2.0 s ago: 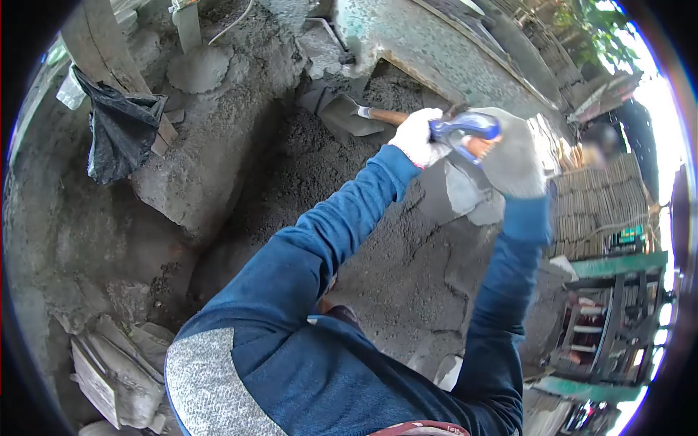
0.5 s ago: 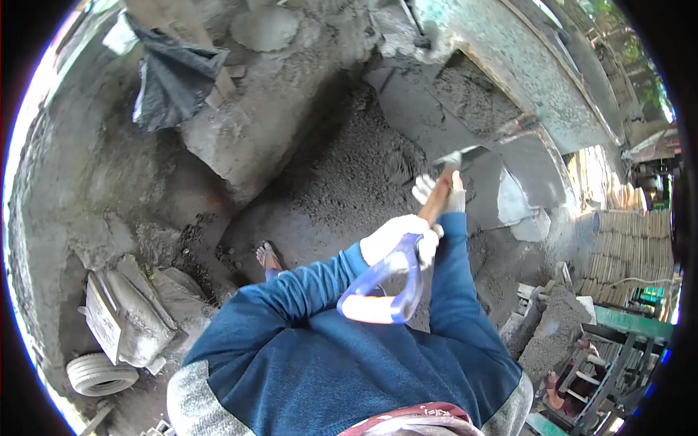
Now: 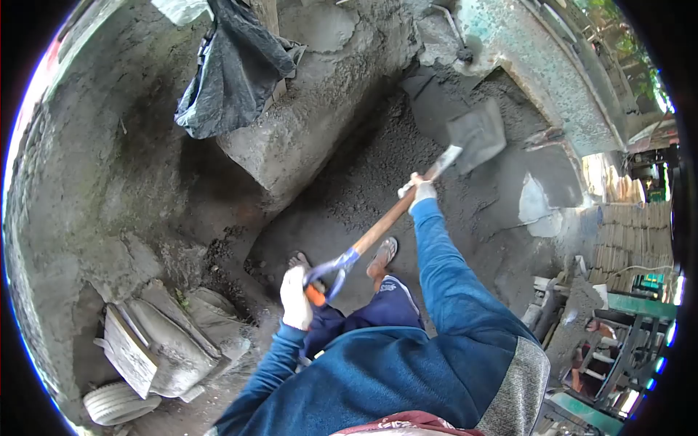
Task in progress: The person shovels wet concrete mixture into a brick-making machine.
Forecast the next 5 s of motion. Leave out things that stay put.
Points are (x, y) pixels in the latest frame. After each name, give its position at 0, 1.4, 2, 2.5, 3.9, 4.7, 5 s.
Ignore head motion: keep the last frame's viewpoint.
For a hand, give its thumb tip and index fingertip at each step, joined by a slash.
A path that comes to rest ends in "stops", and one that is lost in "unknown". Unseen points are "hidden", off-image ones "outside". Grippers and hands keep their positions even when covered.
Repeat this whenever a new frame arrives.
shovel with wooden shaft and blue-orange grip: (395, 214) (492, 258) (506, 257) (279, 291) (597, 294) (353, 249) (270, 294)
left hand: (299, 270)/(308, 274) (404, 225)/(405, 238) (422, 228)/(417, 243) (215, 332)/(227, 340) (585, 287)/(590, 279) (262, 284)/(266, 294) (219, 354)/(223, 354)
right hand: (412, 173)/(411, 180) (497, 249)/(496, 252) (528, 246)/(523, 249) (267, 287)/(270, 290) (597, 295)/(595, 296) (349, 237)/(348, 240) (259, 291)/(262, 294)

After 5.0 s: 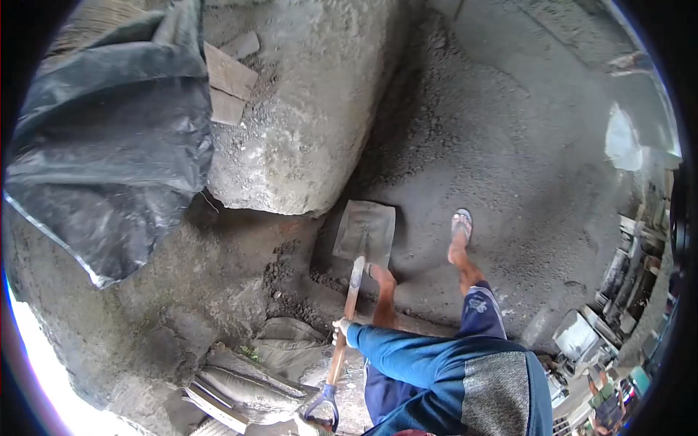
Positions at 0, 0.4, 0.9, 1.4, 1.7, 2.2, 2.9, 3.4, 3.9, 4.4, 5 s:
shovel with wooden shaft and blue-orange grip: (345, 325) (380, 243) (494, 281) hidden hidden (644, 264) (543, 166) (571, 280) (571, 291) (560, 307) (582, 355)
left hand: (302, 409)/(306, 404) (316, 325)/(324, 330) (370, 329)/(383, 347) unknown
right hand: (332, 322)/(335, 325) (370, 229)/(373, 232) (486, 261)/(487, 263) unknown

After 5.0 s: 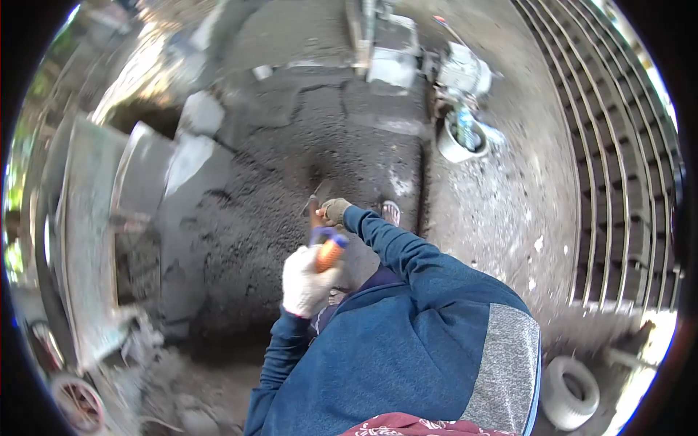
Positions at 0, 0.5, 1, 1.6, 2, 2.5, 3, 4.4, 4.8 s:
shovel with wooden shaft and blue-orange grip: (318, 221) (377, 130) (360, 126) (330, 117) (282, 185) (249, 230) (248, 236) (243, 256) (237, 237)
clear plastic water bottle with blue label: (466, 126) (469, 108) (468, 110) (401, 121) (335, 134) (323, 134) (344, 130) (273, 200) (315, 151)
left hand: (339, 265)/(329, 254) (358, 141)/(350, 139) (330, 112)/(326, 114) (325, 122)/(317, 130) (302, 197)/(292, 195) (258, 253)/(255, 256) (252, 263)/(247, 264) (264, 277)/(260, 275) (250, 258)/(247, 257)
right hand: (321, 212)/(320, 210) (462, 132)/(477, 130) (463, 125)/(475, 120) (402, 131)/(402, 121) (332, 142)/(336, 127) (319, 138)/(324, 125) (337, 135)/(336, 124) (274, 203)/(274, 194) (315, 155)/(320, 142)

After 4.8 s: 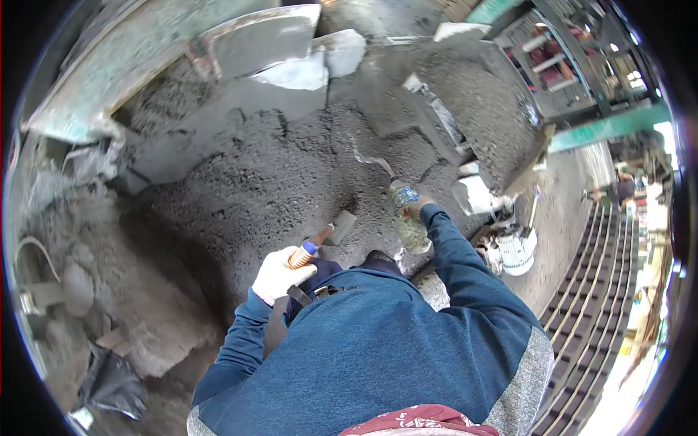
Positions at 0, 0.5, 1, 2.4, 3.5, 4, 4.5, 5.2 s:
shovel with wooden shaft and blue-orange grip: (320, 238) (406, 217) (445, 241) (414, 260) (494, 163) (391, 276) (477, 191) (553, 228)
clear plastic water bottle with blue label: (408, 215) (440, 245) (492, 273) (475, 276) stops
left hand: (317, 270)/(309, 261) (399, 217)/(391, 210) (444, 225)/(439, 222) (442, 226)/(438, 234) (518, 136)/(514, 137) (440, 274)/(437, 274) (504, 176)/(503, 178) (552, 179)/(551, 201)
right hand: (403, 215)/(414, 208) (445, 241)/(448, 240) (490, 277)/(498, 281) (410, 391)/(414, 391) (440, 278)/(439, 280) (300, 369)/(299, 363) (391, 297)/(390, 298) (554, 431)/(557, 433)

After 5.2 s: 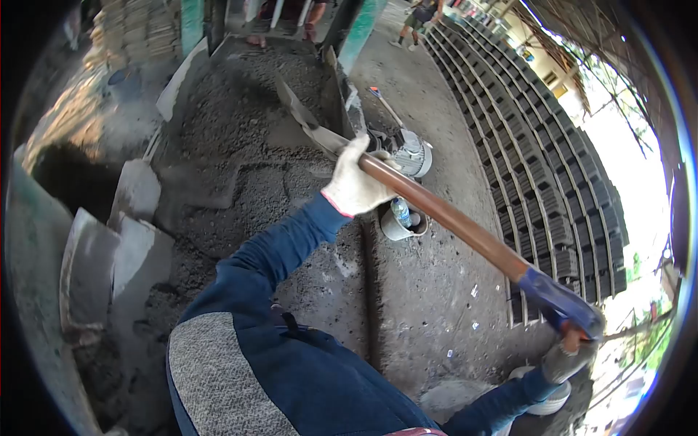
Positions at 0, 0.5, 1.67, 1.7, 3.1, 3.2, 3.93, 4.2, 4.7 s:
shovel with wooden shaft and blue-orange grip: (409, 191) (300, 106) (296, 305) (299, 303) (273, 258) (266, 259) (306, 295) (297, 250) (327, 267)
left hand: (363, 135)/(383, 157) (246, 119)/(290, 119) (274, 283)/(278, 288) (277, 283)/(281, 289) (271, 250)/(272, 252) (267, 251)/(266, 252) (298, 262)/(299, 266) (305, 207)/(311, 215) (331, 258)/(334, 262)
right hand: (581, 323)/(588, 311) (603, 52)/(608, 42) (415, 313)/(411, 319) (413, 314)/(408, 320) (318, 274)/(319, 275) (317, 280)/(319, 278) (398, 319)/(397, 318) (382, 291)/(384, 292) (396, 278)/(398, 279)

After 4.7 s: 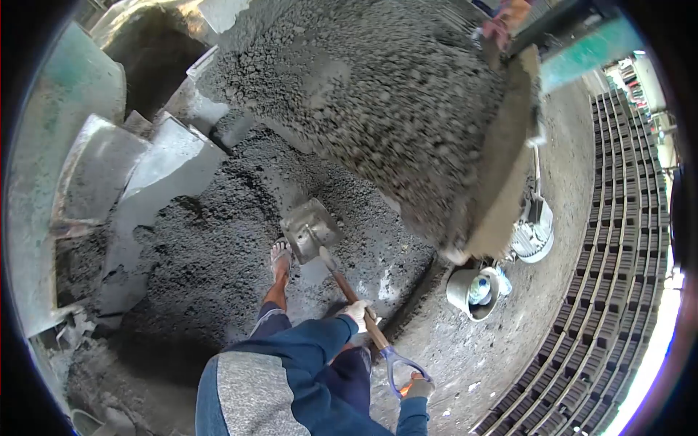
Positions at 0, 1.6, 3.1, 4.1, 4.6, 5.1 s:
shovel with wooden shaft and blue-orange grip: (358, 306) (460, 357) outside outside (204, 387) (204, 382)
left hand: (370, 300)/(370, 307) (503, 351)/(487, 357) outside outside outside outside
right hand: (412, 370)/(414, 370) (464, 420)/(462, 419) (242, 424)/(244, 430) outside (203, 376)/(203, 375) (198, 367)/(200, 364)

